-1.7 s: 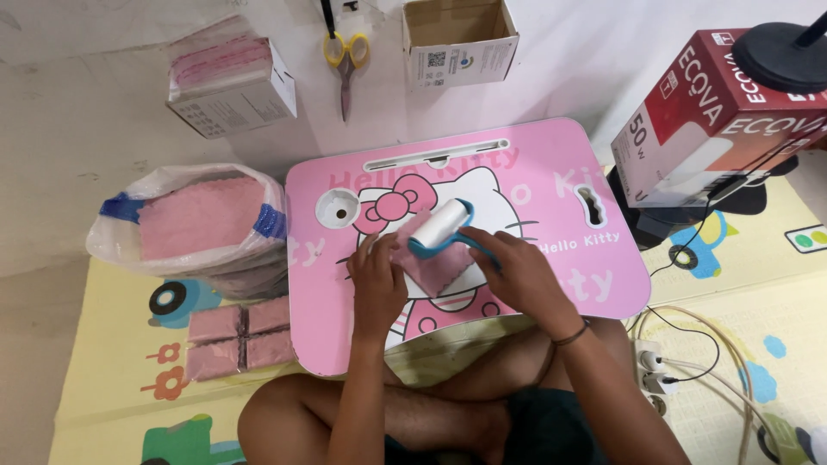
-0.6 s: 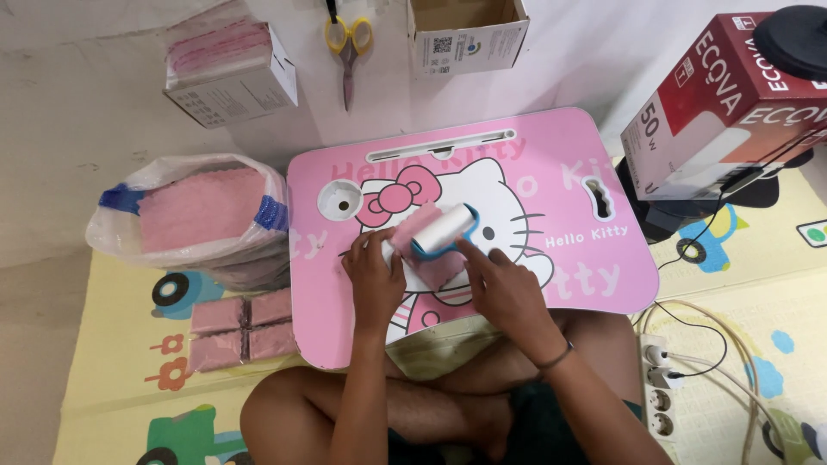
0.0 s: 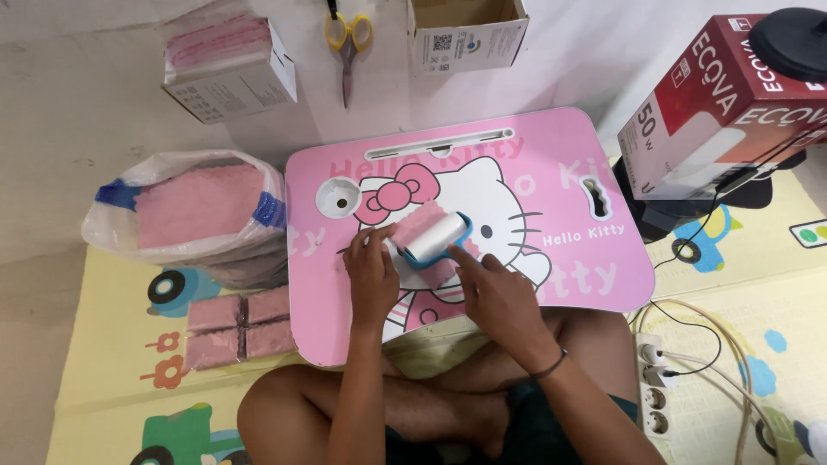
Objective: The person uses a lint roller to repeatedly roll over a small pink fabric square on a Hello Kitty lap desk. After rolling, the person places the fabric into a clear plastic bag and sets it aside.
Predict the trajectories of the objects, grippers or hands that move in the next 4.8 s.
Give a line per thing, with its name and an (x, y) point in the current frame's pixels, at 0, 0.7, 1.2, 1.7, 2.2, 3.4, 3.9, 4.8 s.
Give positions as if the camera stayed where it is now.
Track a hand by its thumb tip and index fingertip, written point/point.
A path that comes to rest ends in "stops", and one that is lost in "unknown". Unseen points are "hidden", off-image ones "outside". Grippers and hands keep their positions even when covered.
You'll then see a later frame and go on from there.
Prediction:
blue lint roller: (443, 242) (424, 222) (463, 273) (433, 233) (464, 228) (476, 246) (427, 256) (433, 226)
left hand: (379, 250)/(396, 232) (374, 245)/(385, 228) (398, 253)/(397, 246) (406, 264)/(400, 223) (404, 263)/(406, 225) (400, 257)/(414, 237) (388, 250)/(401, 231) (397, 254)/(395, 223)
right hand: (461, 273)/(450, 253) (441, 245)/(428, 231) (488, 307)/(474, 276) (472, 235)/(451, 224) (506, 230)/(490, 223) (514, 245)/(503, 244) (473, 261)/(462, 262) (462, 218)/(451, 221)

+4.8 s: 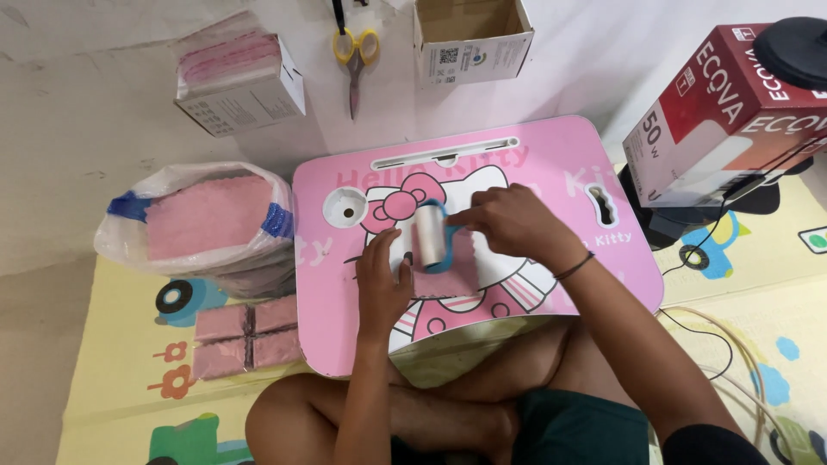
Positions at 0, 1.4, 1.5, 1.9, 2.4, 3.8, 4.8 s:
blue lint roller: (438, 234) (453, 269) (478, 267) (537, 201) stops
left hand: (402, 262)/(400, 231) (417, 264)/(412, 245) (418, 264)/(412, 247) (414, 256)/(404, 253) (404, 249)/(401, 254) (434, 253)/(431, 239) (425, 267)/(434, 256)
right hand: (467, 226)/(456, 229) (495, 270)/(477, 263) (524, 267)/(503, 262) (571, 234)/(558, 210) (542, 234)/(529, 216) (481, 245)/(470, 230) (486, 249)/(478, 247)

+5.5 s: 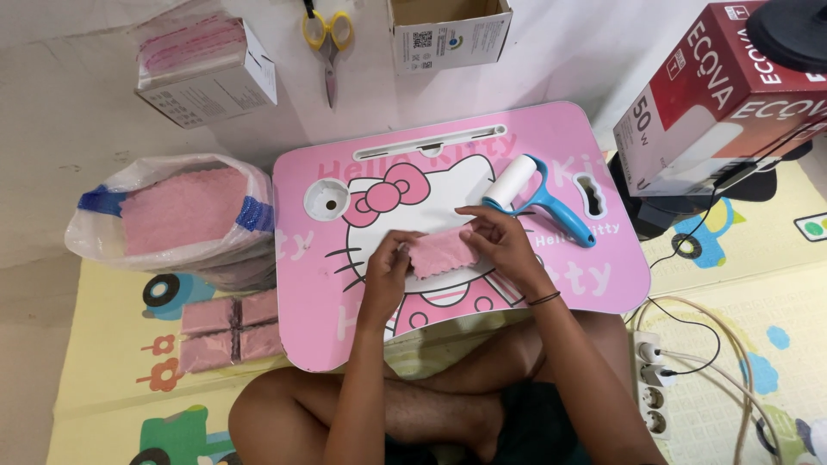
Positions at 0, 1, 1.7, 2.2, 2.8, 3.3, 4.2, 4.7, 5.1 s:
blue lint roller: (521, 189) (521, 189) (518, 186) (439, 246) (460, 241) (473, 240) (445, 246) (512, 230) (488, 233)
pink fabric square: (443, 252) (440, 251) (442, 252) (439, 252) (431, 254) (433, 254) (441, 254) (432, 255) (425, 249)
left hand: (405, 248)/(417, 246) (413, 247)/(418, 233) (414, 258)/(414, 235) (416, 261)/(412, 236) (417, 262)/(415, 237) (410, 260)/(410, 235) (400, 255)/(398, 250) (426, 277)/(431, 269) (412, 264)/(410, 234)
right hand: (463, 237)/(457, 210) (475, 237)/(458, 235) (540, 213)/(546, 187) (470, 241)/(464, 239) (495, 239)/(482, 239) (513, 240)/(499, 240) (479, 245)/(468, 246) (548, 236)/(538, 232) (523, 236)/(517, 235)

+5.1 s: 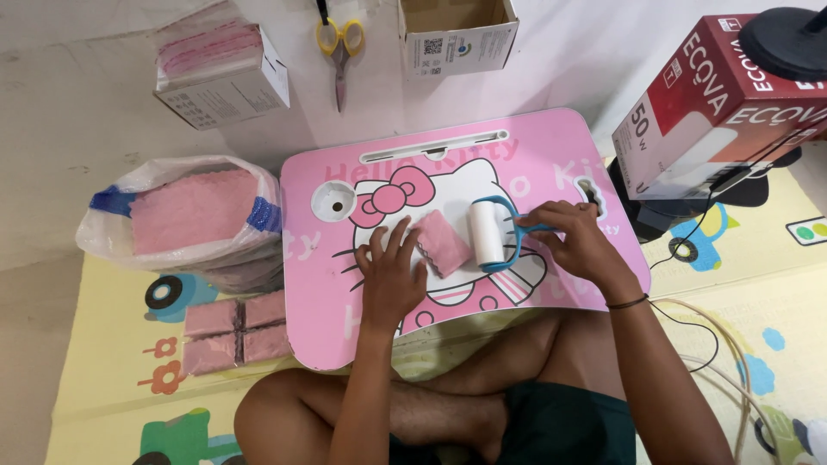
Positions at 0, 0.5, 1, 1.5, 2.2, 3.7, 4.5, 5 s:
blue lint roller: (495, 232) (468, 226) (439, 236) (427, 236) (437, 228) (451, 245) (472, 223) (435, 231)
left hand: (420, 263)/(418, 233) (435, 270)/(422, 240) (400, 263)/(401, 236) (402, 261)/(402, 250) (410, 252)/(407, 223) (410, 250)/(410, 225) (418, 252)/(415, 226) (404, 253)/(407, 219)
right hand: (529, 235)/(523, 234) (499, 221)/(494, 223) (469, 227)/(462, 228) (454, 229)/(448, 229) (467, 222)/(461, 221) (482, 241)/(474, 245) (507, 221)/(500, 221) (464, 227)/(457, 227)

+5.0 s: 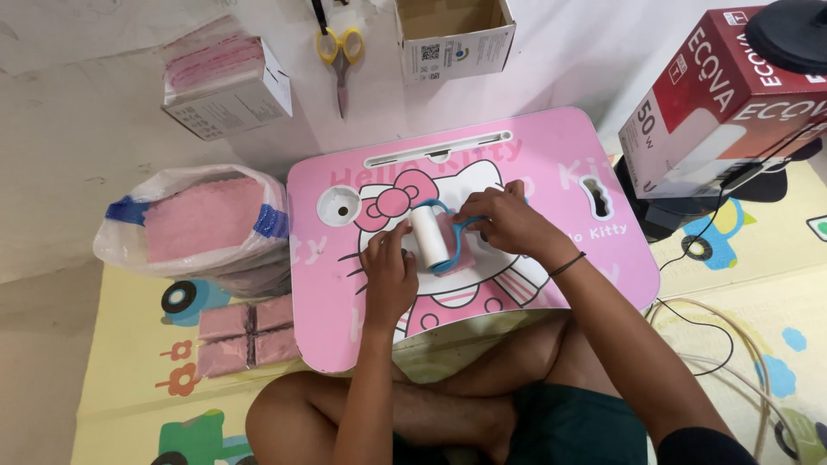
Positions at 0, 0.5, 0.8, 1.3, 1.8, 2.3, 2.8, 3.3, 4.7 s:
blue lint roller: (438, 234) (470, 243) (446, 238) (527, 180) (524, 180) (524, 180) (498, 198) (475, 250) (427, 6)
pink fabric square: (448, 243) (448, 243) (448, 243) (451, 243) (462, 235) (481, 258) (470, 259) (454, 256) (439, 274)
left hand: (407, 256)/(409, 223) (403, 254)/(408, 223) (402, 256)/(408, 232) (448, 280)/(449, 269) (487, 278)/(472, 258) (430, 247)/(424, 222) (425, 261)/(433, 244) (427, 263)/(430, 242) (417, 255)/(419, 246)
right hand: (466, 230)/(459, 229) (499, 240)/(492, 240) (477, 236)/(469, 229) (546, 205)/(548, 186) (546, 209)/(545, 188) (548, 210)/(545, 188) (532, 220)/(520, 204) (517, 253)/(498, 246) outside/(475, 34)

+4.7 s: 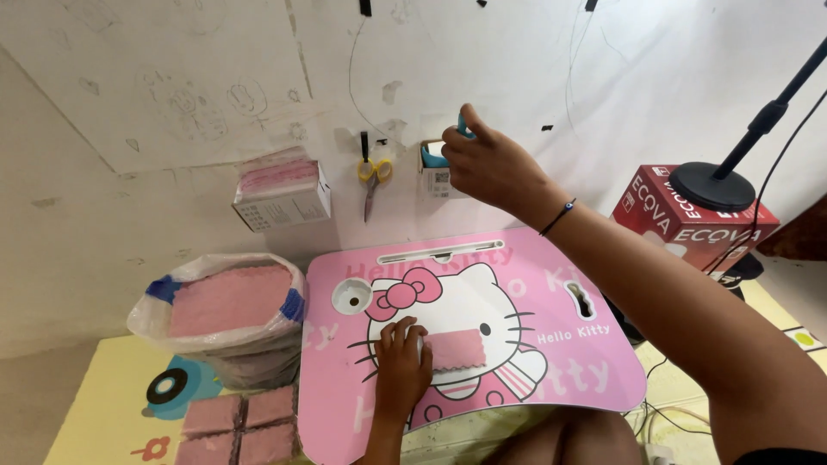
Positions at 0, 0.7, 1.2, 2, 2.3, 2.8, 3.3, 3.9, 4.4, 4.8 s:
blue lint roller: (442, 150) (472, 157) stops
pink fabric square: (455, 349) (456, 348) (458, 343) (469, 314) (464, 324) (465, 322) (465, 321) (465, 321) (468, 312) (469, 310)
small clear plastic bag: hidden hidden hidden hidden hidden hidden hidden (287, 161) (368, 259) (437, 342)
left hand: (424, 344)/(425, 336) (426, 343)/(426, 340) (436, 348)/(434, 344) (441, 341)/(432, 350) (419, 338)/(418, 331) (291, 200)/(291, 198) (281, 184)/(293, 192) (268, 156)/(264, 168) (365, 209)/(367, 212) (415, 311)/(427, 310)
right hand: (469, 147)/(480, 171) (468, 282)/(464, 271) (472, 356)/(475, 338) (476, 310)/(464, 305) (472, 317)/(455, 312) (478, 317)/(462, 313) (478, 317)/(460, 312) (478, 317)/(460, 313) (479, 312)/(461, 312) (487, 305)/(462, 314)

